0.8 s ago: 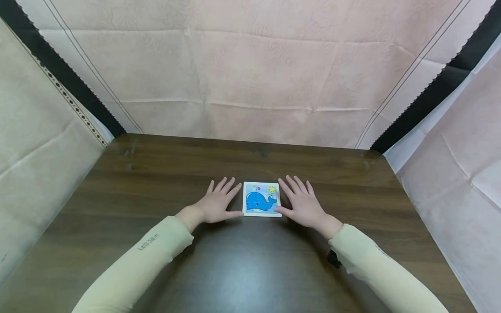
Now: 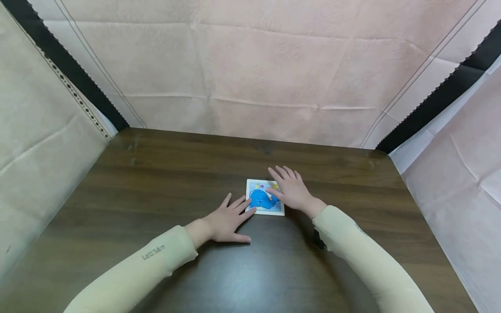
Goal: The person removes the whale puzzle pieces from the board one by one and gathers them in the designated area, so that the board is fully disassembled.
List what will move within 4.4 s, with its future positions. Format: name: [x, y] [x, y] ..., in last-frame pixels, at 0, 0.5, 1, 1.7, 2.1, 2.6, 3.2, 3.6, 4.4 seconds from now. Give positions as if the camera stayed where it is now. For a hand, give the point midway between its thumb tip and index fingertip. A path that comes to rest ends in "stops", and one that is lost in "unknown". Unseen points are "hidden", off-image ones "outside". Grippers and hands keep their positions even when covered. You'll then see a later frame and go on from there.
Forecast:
light blue corner puzzle piece: [254, 186] [254, 186] [255, 185] [254, 186] [253, 185] [254, 185] [254, 184] [264, 181] [292, 180]
right hand: [266, 180] [253, 186] [252, 187] [252, 188] [252, 187] [252, 185] [256, 181] [265, 178] [293, 176]

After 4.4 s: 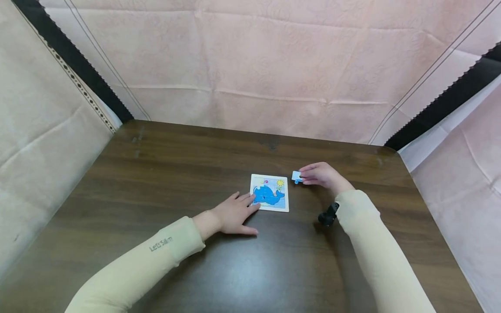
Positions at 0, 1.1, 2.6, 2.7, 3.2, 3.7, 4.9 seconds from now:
right hand: [298, 173] [301, 173] [267, 175] [267, 175] [267, 181] [262, 180] [263, 178]

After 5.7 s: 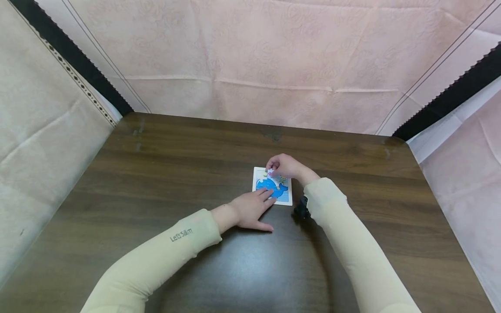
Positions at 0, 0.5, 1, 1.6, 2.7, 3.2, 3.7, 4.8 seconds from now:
puzzle piece with pink fish: [272, 173] [273, 174] [272, 175] [273, 175] [278, 166] [300, 165] [320, 168] [323, 177]
right hand: [267, 173] [271, 174] [273, 174] [274, 174] [280, 164] [302, 163] [321, 167] [325, 170]

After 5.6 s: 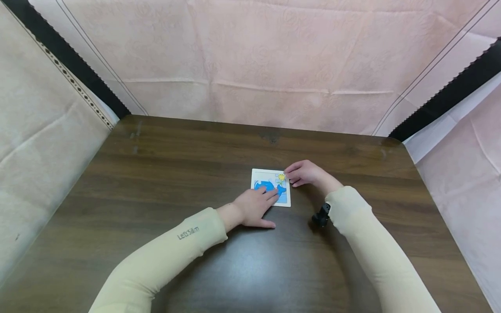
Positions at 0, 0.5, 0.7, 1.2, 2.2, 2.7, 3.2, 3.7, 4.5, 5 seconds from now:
right hand: [284, 175] [282, 176] [282, 177] [282, 176] [276, 175] [273, 175] [272, 175] [275, 173] [280, 174] [281, 170]

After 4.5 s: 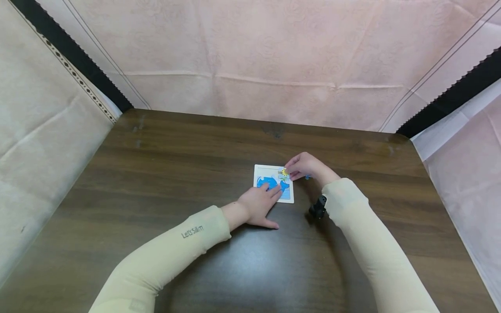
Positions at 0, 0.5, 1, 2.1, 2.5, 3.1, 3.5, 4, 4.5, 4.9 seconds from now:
puzzle piece with yellow sun: [284, 172] [284, 168] [292, 166] [339, 171] [341, 174] [343, 178] stops
right hand: [283, 171] [284, 166] [293, 162] [340, 168] unknown

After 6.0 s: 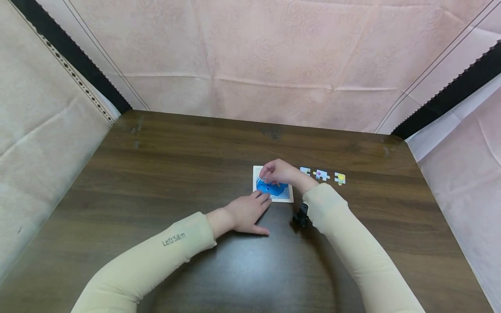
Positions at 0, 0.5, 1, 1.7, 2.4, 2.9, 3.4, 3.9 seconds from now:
blue whale head puzzle piece: [261, 183] [261, 183] [261, 183] [262, 180] [277, 174] [299, 179] [305, 184] [304, 186]
right hand: [260, 179] [260, 178] [259, 181] [257, 176] [277, 169] [299, 175] [305, 180] [306, 180]

